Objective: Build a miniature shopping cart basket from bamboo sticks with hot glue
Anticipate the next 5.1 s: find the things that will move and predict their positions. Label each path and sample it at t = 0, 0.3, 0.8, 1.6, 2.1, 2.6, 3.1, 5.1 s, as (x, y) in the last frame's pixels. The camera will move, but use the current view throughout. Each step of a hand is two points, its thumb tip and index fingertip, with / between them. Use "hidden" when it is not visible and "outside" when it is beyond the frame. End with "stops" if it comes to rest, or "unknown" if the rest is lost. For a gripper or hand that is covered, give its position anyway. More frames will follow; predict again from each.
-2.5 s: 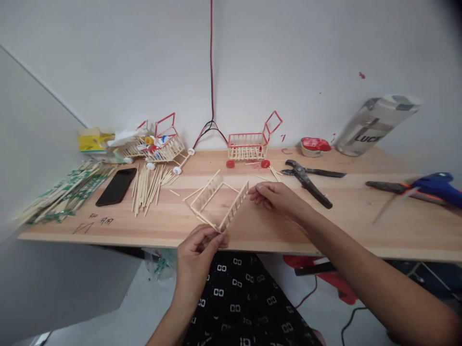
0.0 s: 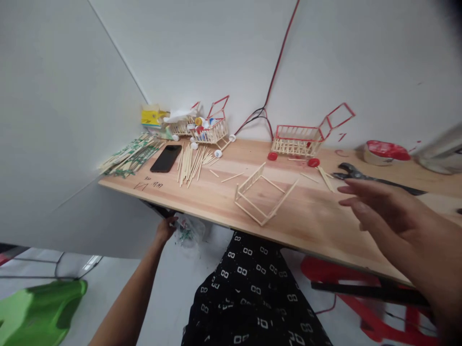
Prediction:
unpainted bamboo stick basket frame: (265, 194) (265, 194) (265, 194) (255, 198) (255, 197) (253, 200) (254, 203) (266, 193)
left hand: (180, 216)/(177, 213) (180, 217)/(178, 220) (284, 174)/(290, 176) (278, 182)/(275, 184) (272, 178)/(270, 181) (268, 168)/(266, 172) (270, 165)/(268, 170) (284, 161)/(277, 167)
right hand: (354, 203)/(348, 181) (364, 196)/(357, 184) (326, 210)/(317, 201) (360, 208)/(347, 200) (310, 196)/(298, 190) (294, 188)/(286, 183) (280, 189)/(271, 187) outside

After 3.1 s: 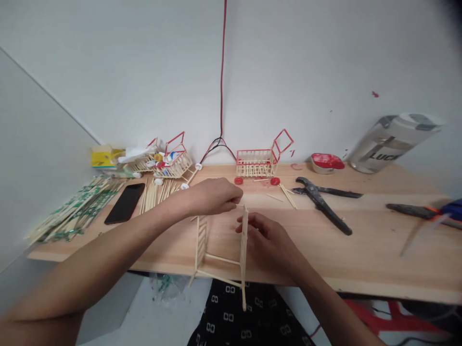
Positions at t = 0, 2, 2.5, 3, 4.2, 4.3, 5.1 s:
unpainted bamboo stick basket frame: (222, 250) (229, 239) (235, 242) (234, 240) stops
blue hot glue gun: (454, 210) (460, 204) (442, 199) (392, 186) (291, 204) (290, 204) (283, 205)
left hand: (231, 204)/(230, 208) (240, 203)/(237, 207) stops
right hand: (246, 225)/(238, 224) (451, 211)/outside unknown

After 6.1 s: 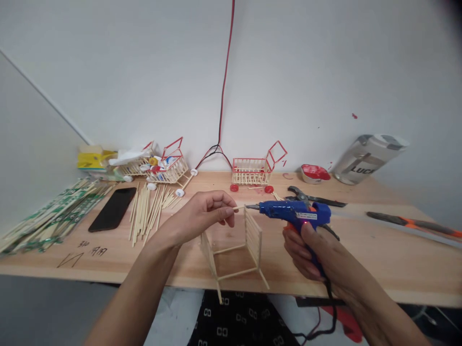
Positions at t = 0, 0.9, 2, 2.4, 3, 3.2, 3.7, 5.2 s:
blue hot glue gun: (298, 215) (296, 213) (458, 199) (446, 218) (436, 233) stops
right hand: (299, 223)/(305, 251) (295, 222)/(303, 251) (420, 207)/(435, 208) unknown

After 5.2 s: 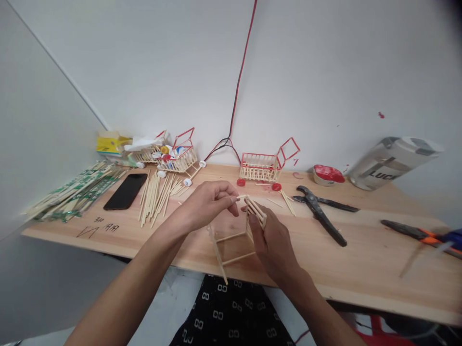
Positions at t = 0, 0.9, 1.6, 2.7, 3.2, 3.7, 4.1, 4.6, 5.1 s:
unpainted bamboo stick basket frame: (236, 235) (237, 234) (237, 235) (233, 232) (239, 217) (247, 196) stops
left hand: (240, 199)/(240, 204) (241, 200)/(242, 204) (242, 200)/(242, 205) (213, 234)/(200, 205) (225, 215)/(217, 187) (236, 190)/(236, 170) (236, 192)/(236, 171) (233, 196)/(234, 172) (233, 197)/(235, 173)
right hand: (252, 217)/(244, 204) (252, 217)/(245, 205) (251, 217)/(244, 206) (252, 218)/(247, 206) (257, 206)/(252, 197) (260, 185)/(260, 180) stops

